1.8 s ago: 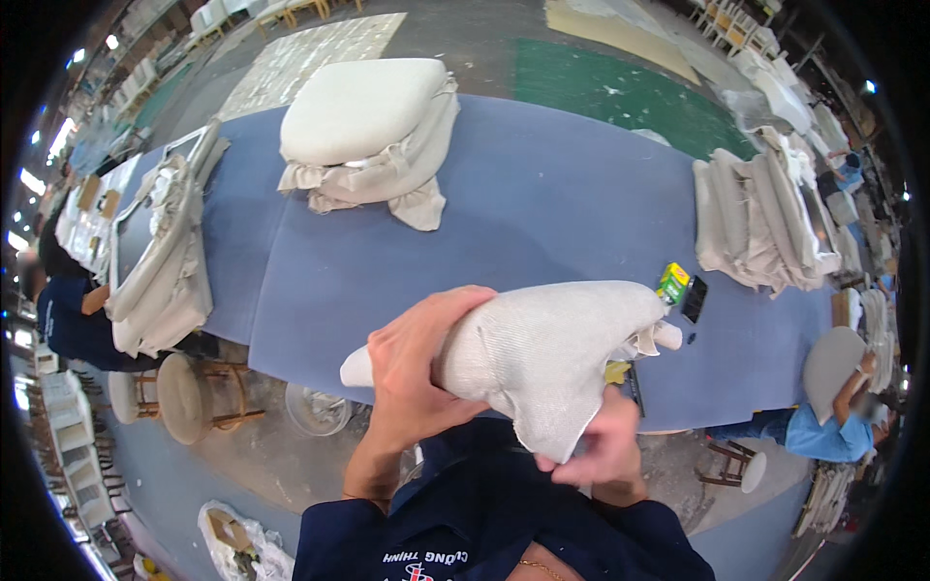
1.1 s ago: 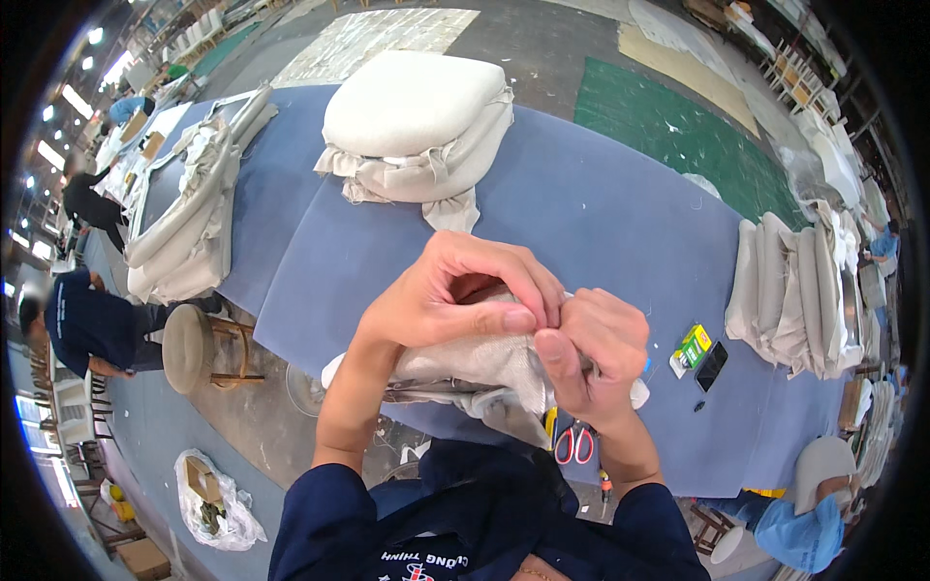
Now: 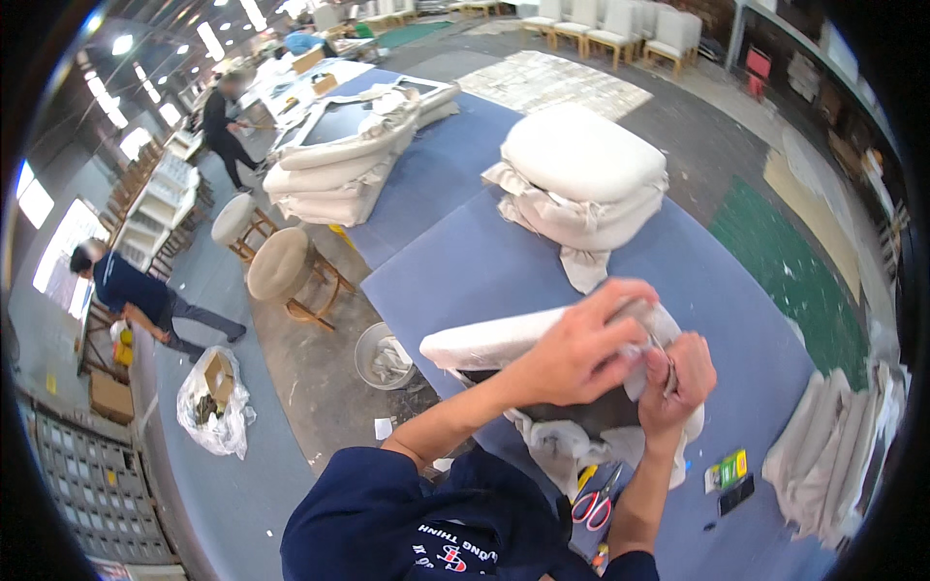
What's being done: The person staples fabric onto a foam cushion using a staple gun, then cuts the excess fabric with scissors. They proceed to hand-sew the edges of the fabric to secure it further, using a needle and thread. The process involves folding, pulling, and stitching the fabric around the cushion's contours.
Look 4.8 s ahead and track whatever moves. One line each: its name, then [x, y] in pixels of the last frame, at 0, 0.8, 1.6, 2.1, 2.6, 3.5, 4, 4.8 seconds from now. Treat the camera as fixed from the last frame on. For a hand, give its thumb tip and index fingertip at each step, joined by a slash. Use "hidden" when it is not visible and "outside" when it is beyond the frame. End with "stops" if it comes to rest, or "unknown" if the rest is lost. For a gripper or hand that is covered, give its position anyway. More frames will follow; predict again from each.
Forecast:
beige fabric-covered seat cushion: [567, 389] [562, 390] [548, 389] [528, 404] [534, 397] [552, 374] [515, 392] [598, 385]
left hand: [629, 359]/[633, 343] [684, 382]/[678, 333] [681, 391]/[683, 339] [599, 367]/[612, 316] [615, 354]/[622, 297] [657, 298]/[650, 245] [598, 325]/[593, 279] [537, 282]/[534, 231]
right hand: [643, 345]/[662, 368] [680, 381]/[688, 380] [691, 450]/[701, 447] [626, 460]/[651, 442] [623, 462]/[650, 447] [529, 470]/[528, 457] [502, 471]/[506, 458] [655, 473]/[670, 471]

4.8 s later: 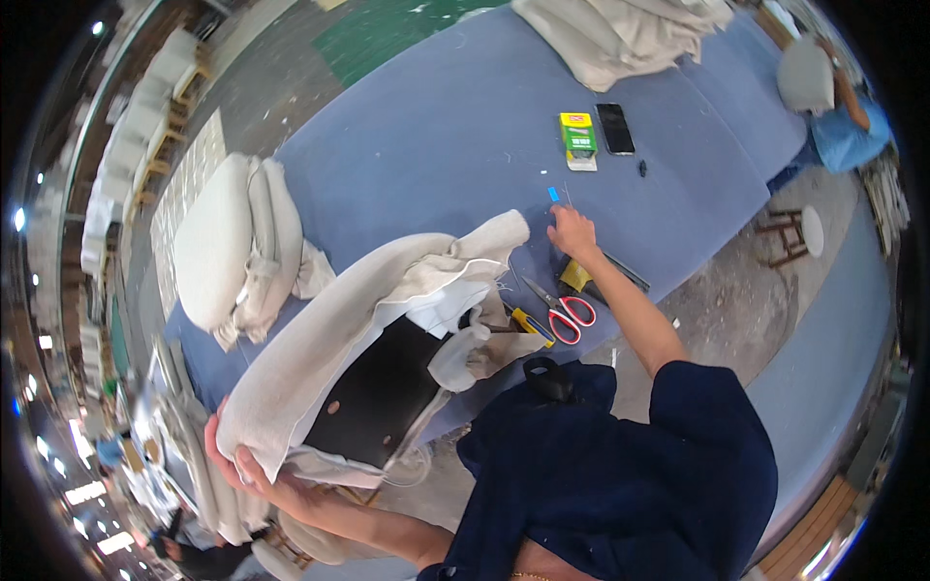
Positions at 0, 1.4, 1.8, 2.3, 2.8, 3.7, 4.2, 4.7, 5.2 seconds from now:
beige fabric-covered seat cushion: [371, 356] [340, 475] [363, 502] [383, 493] [375, 493] [352, 499] [331, 456] [316, 456] [342, 430]
yellow pneumatic staple gun: [599, 280] [599, 280] [599, 280] [599, 280] [599, 280] [599, 280] [592, 284] [577, 272] outside
small blue blade: [554, 193] hidden [491, 59] [344, 507] [420, 514] [548, 139] [576, 202] stops
left hand: [235, 447]/[210, 416] [297, 448]/[245, 424] [394, 468]/[307, 449] [443, 490]/[347, 486] [468, 509]/[383, 479] [387, 469]/[303, 444] [289, 448]/[235, 425] [282, 442]/[227, 422] [314, 380]/[249, 348]
right hand: [550, 231]/[555, 211] [544, 185]/[550, 181] [502, 61]/[502, 83] [387, 470]/[382, 465] [442, 501]/[473, 492] [570, 120]/[566, 143] [599, 266]/[602, 242] [601, 236]/[595, 213] [477, 371]/[388, 346]

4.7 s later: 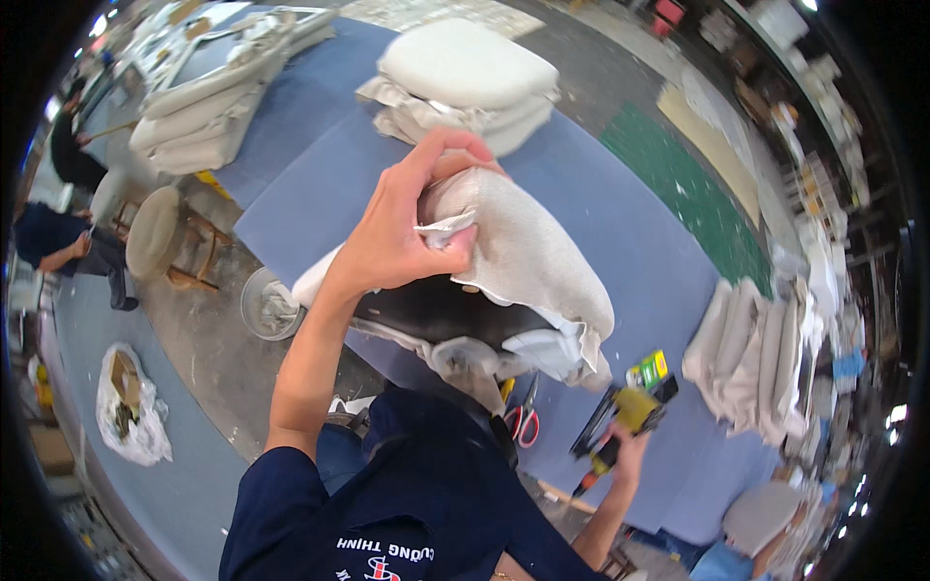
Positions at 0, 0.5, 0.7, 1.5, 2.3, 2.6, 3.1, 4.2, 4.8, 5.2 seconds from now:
beige fabric-covered seat cushion: [472, 283] [538, 314] [525, 313] [555, 307] [605, 339] [596, 332] [592, 355] [582, 288] [585, 353] [562, 317]
yellow pneumatic staple gun: [618, 421] [659, 408] [655, 400] [653, 387] [581, 436] [582, 445] stops
small tuft of white batting: hidden hidden hidden hidden hidden hidden hidden [600, 300] [540, 325] [518, 333]
left hand: [468, 234]/[480, 159] [585, 279]/[621, 221] [581, 284]/[632, 231] [577, 294]/[628, 241] [568, 309]/[623, 292] [600, 321]/[651, 313] [636, 322]/[641, 318] [618, 231]/[610, 231] [621, 239]/[641, 213] [604, 203]/[635, 198]
right hand: [614, 423]/[626, 411] [649, 404]/[677, 353] [644, 403]/[669, 344] [635, 400]/[648, 366] [576, 435]/[589, 433] [626, 406]/[632, 403] [603, 372]/[639, 357] [614, 305]/[601, 298] [602, 251]/[613, 250] [517, 338]/[513, 341]

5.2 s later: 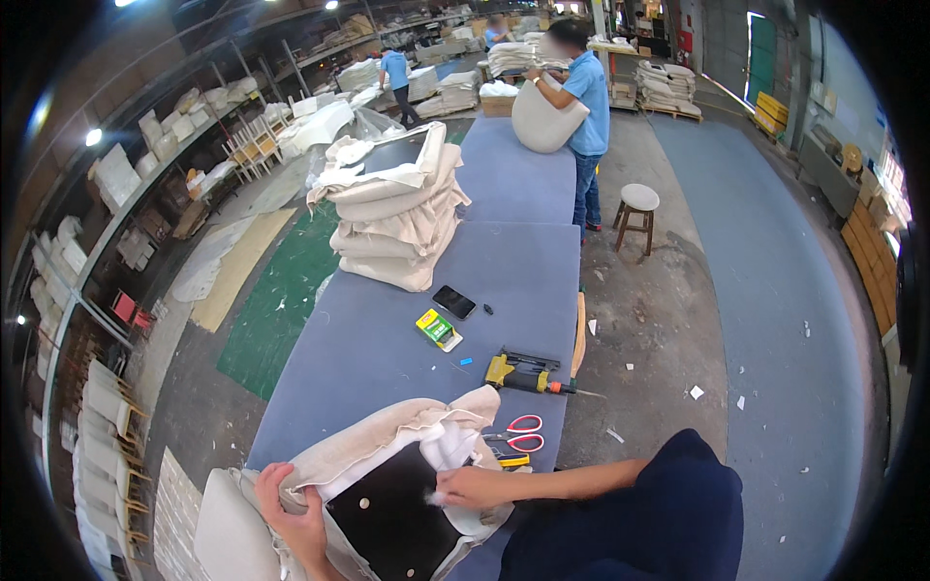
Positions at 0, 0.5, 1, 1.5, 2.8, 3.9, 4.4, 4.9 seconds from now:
beige fabric-covered seat cushion: [400, 494] [405, 500] [404, 512] [405, 514] [402, 577] [390, 527] [392, 518] [402, 524]
thin metal upholstery awl: hidden hidden hidden hidden hidden [356, 495] [379, 492] hidden
small tuft of white batting: [436, 497] [380, 474] [357, 505] hidden hidden [350, 530] [382, 524] hidden
left hand: [305, 489]/[291, 470] [324, 488]/[318, 476] [321, 512]/[311, 505] [347, 556]/[332, 547] [341, 570]/[327, 562] [322, 522]/[311, 517] [360, 539]/[346, 515] [378, 550]/[333, 530]
right hand: [440, 497]/[444, 497] [373, 477]/[360, 478] [343, 521]/[332, 510] [351, 552]/[346, 539] [463, 386]/[468, 390] [371, 483]/[370, 477] [383, 497]/[379, 491] [413, 491]/[414, 485]

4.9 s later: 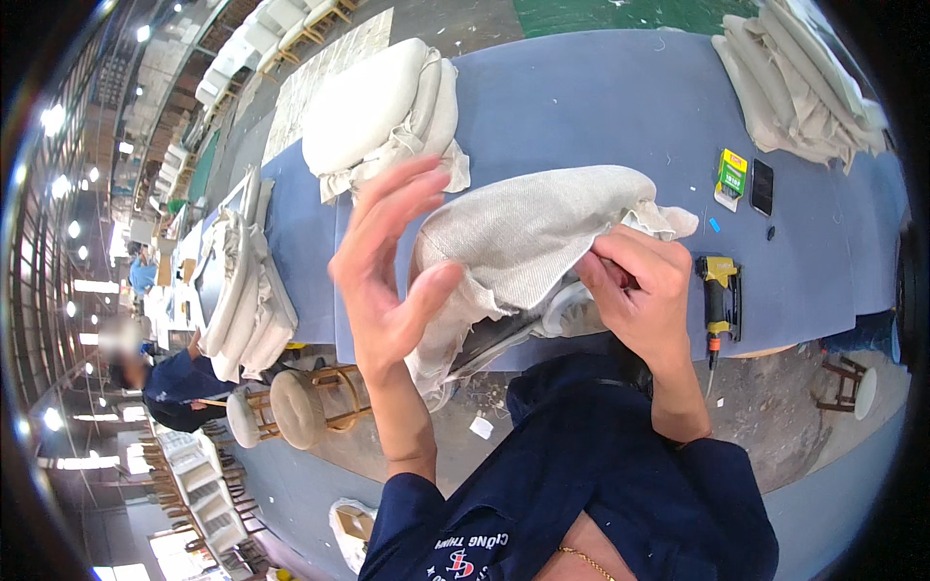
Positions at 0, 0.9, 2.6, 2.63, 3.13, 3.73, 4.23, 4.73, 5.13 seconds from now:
beige fabric-covered seat cushion: [523, 261] [559, 324] [587, 341] [588, 341] [593, 351] [624, 337] stops
left hand: [466, 270]/[455, 185] [544, 393]/[544, 279] [593, 416]/[588, 300] [595, 418]/[589, 302] [593, 409]/[585, 306] [659, 446]/[702, 384] [668, 453]/[705, 402] stops
right hand: [578, 254]/[589, 253] [600, 353]/[613, 338] [674, 380]/[685, 347] [674, 384]/[684, 350] [627, 399]/[645, 362] [696, 406]/[711, 394] [705, 416]/[716, 415] [712, 430]/[714, 401] [707, 424]/[718, 394]

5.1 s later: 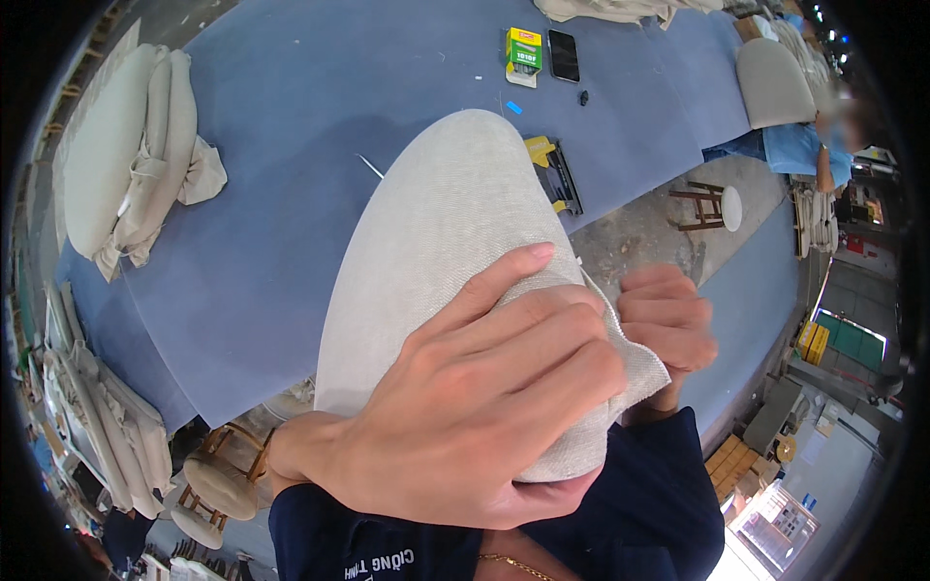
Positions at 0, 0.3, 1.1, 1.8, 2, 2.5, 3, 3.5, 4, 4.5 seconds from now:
beige fabric-covered seat cushion: [458, 290] [455, 290] [251, 257] [256, 241] [265, 232] [354, 318] [331, 377] stops
thin metal upholstery awl: hidden hidden [443, 149] [412, 231] [385, 225] [285, 204] [137, 183] [149, 143] [180, 66] hidden
wispy strip of white batting: hidden hidden hidden [398, 257] [519, 202] outside [114, 244] [152, 208] [174, 124] [157, 16]
left hand: [580, 446]/[606, 396] [570, 446]/[596, 399] [142, 258]/[68, 245] [143, 266]/[76, 225] [154, 268]/[81, 223] [263, 405]/[99, 356] [132, 268]/[131, 236] [146, 231]/[154, 193] [156, 220]/[182, 221] [132, 382]/[132, 376]
right hand: [606, 369]/[607, 334] [588, 374]/[604, 339] [419, 190]/[429, 180] [396, 266]/[405, 267] [543, 209]/[525, 208] outside [140, 229]/[127, 198] [146, 193]/[174, 164] [188, 74]/[226, 82] [136, 49]/[147, 51]

